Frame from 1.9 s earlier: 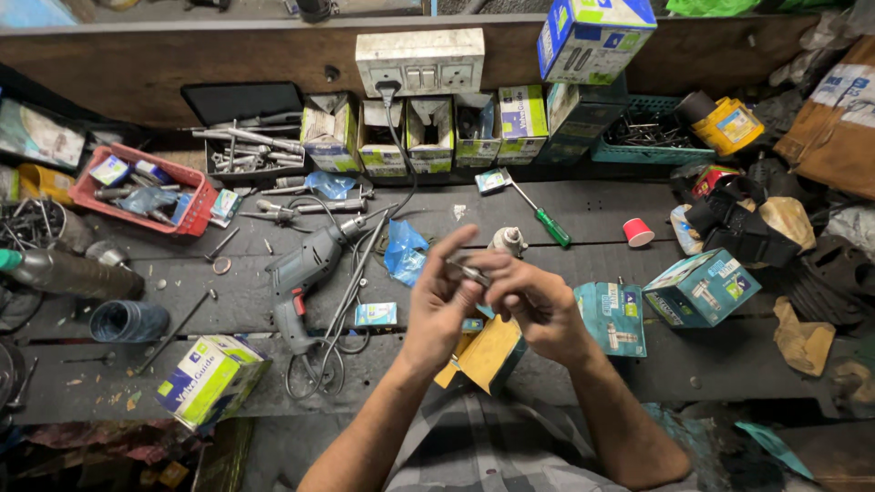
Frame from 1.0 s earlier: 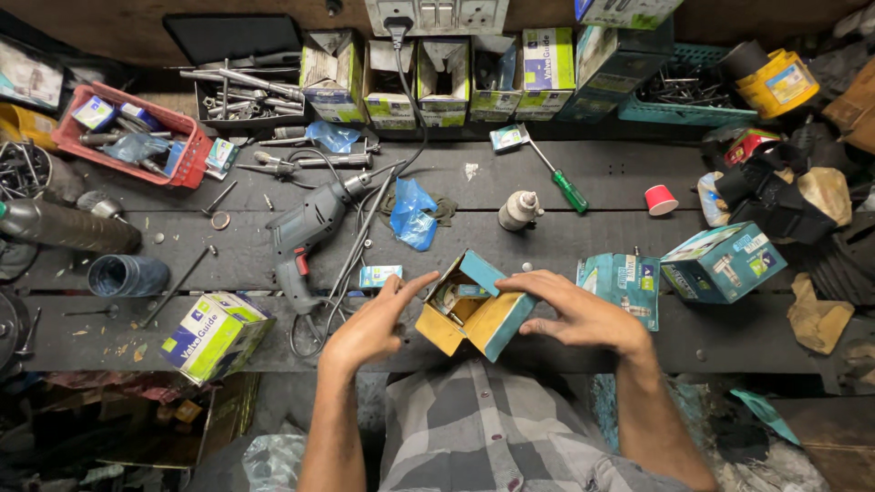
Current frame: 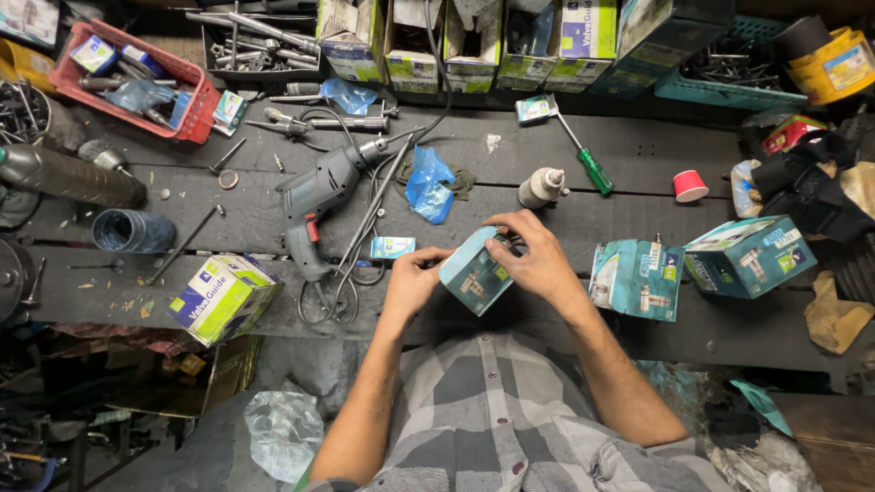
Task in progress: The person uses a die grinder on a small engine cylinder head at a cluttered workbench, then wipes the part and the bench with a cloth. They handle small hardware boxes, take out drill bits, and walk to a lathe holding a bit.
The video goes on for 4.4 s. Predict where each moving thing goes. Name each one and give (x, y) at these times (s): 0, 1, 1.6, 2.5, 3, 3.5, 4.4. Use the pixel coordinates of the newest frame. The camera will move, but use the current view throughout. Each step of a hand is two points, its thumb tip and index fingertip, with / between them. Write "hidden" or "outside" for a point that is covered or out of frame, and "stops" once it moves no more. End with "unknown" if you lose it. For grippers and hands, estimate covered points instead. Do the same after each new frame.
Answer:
small cylindrical metal part: hidden hidden (426, 269) (385, 255) (389, 352) (305, 435) outside
small cylindrical metal part: hidden hidden hidden (584, 219) (535, 290) (373, 396) outside
left hand: (453, 262)/(455, 252) (453, 256)/(457, 254) (448, 272)/(446, 256) (378, 258)/(384, 237) (389, 358)/(398, 336) (300, 442)/(315, 420) outside
right hand: (488, 246)/(487, 222) (482, 253)/(476, 239) (498, 241)/(508, 213) (573, 220)/(588, 206) (507, 285)/(513, 278) (378, 404)/(366, 403) outside

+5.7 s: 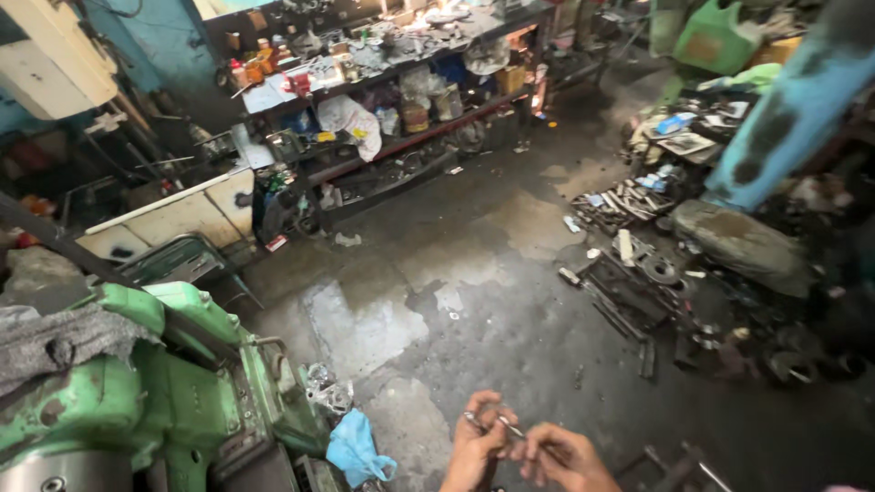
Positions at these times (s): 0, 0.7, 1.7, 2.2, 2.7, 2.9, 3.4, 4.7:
small cylindrical metal part: (473, 420) (668, 318) hidden hidden hidden hidden hidden hidden
small cylindrical metal part: (511, 428) (692, 368) outside outside outside outside outside hidden
left hand: (503, 420)/(496, 396) (685, 327)/(682, 325) outside outside outside outside outside outside
right hand: (538, 456)/(535, 456) (691, 377)/(697, 358) outside outside outside outside outside outside

